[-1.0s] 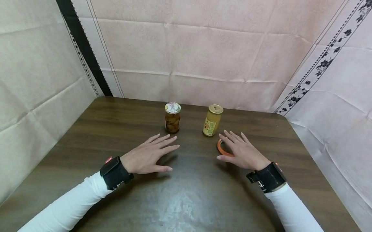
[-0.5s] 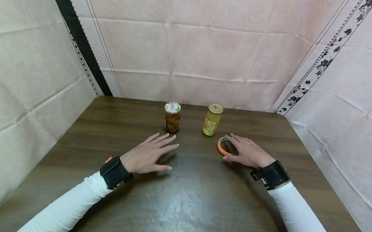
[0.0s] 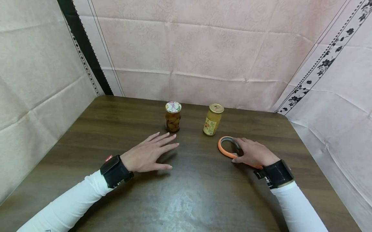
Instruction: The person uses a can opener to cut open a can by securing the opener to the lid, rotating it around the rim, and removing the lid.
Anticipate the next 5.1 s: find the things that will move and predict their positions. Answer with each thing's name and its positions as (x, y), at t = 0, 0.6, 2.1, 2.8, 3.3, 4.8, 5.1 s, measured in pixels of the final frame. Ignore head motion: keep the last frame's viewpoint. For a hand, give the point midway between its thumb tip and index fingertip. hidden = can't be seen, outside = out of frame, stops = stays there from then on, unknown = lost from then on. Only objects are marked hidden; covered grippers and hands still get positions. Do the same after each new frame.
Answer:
orange and gray jar opener: (237, 150) (239, 151) (239, 151) (235, 147) (231, 147) (224, 142) (223, 144)
right hand: (231, 149) (241, 156) (242, 153) (240, 150) (234, 150) (228, 149) (229, 149)

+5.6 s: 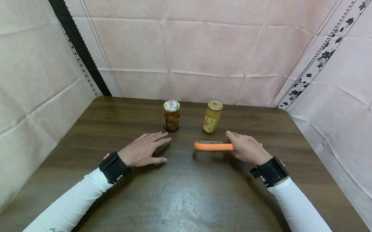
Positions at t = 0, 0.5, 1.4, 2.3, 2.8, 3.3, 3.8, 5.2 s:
orange and gray jar opener: (222, 146) (221, 150) (219, 150) (217, 151) (216, 151) stops
right hand: (229, 146) (229, 146) (224, 147) (223, 149) (221, 149) (221, 150) stops

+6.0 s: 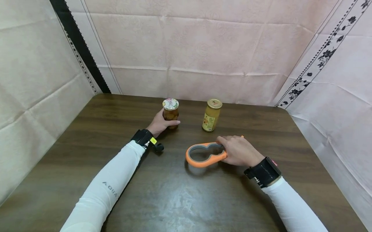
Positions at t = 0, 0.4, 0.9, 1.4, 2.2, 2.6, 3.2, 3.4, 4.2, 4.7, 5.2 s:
brown glass jar with white floral lid: (170, 114) (171, 115) (171, 117) (170, 118) (169, 121) (170, 123) (170, 126) (169, 127) (170, 129) stops
left hand: (175, 113) (175, 115) (175, 117) (175, 119) (175, 123) (175, 125) (175, 128) (175, 129) (175, 132) stops

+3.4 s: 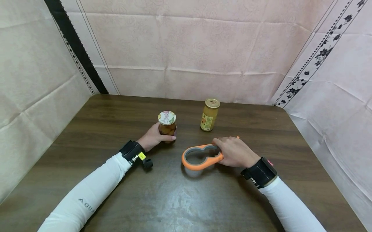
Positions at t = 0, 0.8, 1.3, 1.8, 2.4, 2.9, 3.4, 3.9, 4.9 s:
brown glass jar with white floral lid: (167, 127) (168, 130) (168, 130) (168, 130) (168, 132) (169, 133) (169, 133) (169, 133) (173, 138)
left hand: (173, 130) (173, 132) (173, 133) (173, 133) (174, 135) (175, 136) (174, 135) (175, 136) (179, 142)

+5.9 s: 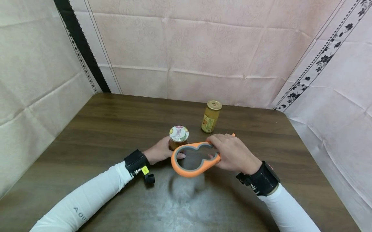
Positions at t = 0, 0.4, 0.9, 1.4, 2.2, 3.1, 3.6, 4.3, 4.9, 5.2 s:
brown glass jar with white floral lid: (179, 142) (181, 144) (183, 146) (183, 147) (184, 148) (186, 152) (185, 152) (187, 153) stops
orange and gray jar opener: (203, 155) (203, 155) (202, 154) (201, 153) (197, 149) (195, 151) stops
left hand: (185, 146) (186, 149) (188, 154) (188, 155) (200, 142) (197, 138) (198, 141) unknown
right hand: (207, 150) (206, 151) (205, 150) (204, 148) (200, 145) (199, 147) stops

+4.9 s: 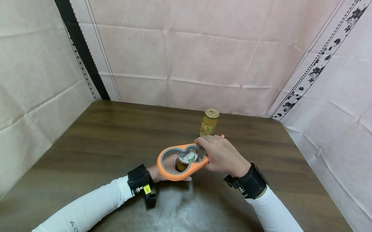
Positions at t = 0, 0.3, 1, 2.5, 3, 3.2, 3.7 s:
right hand: (194, 154) (193, 154) (194, 151) (192, 144) stops

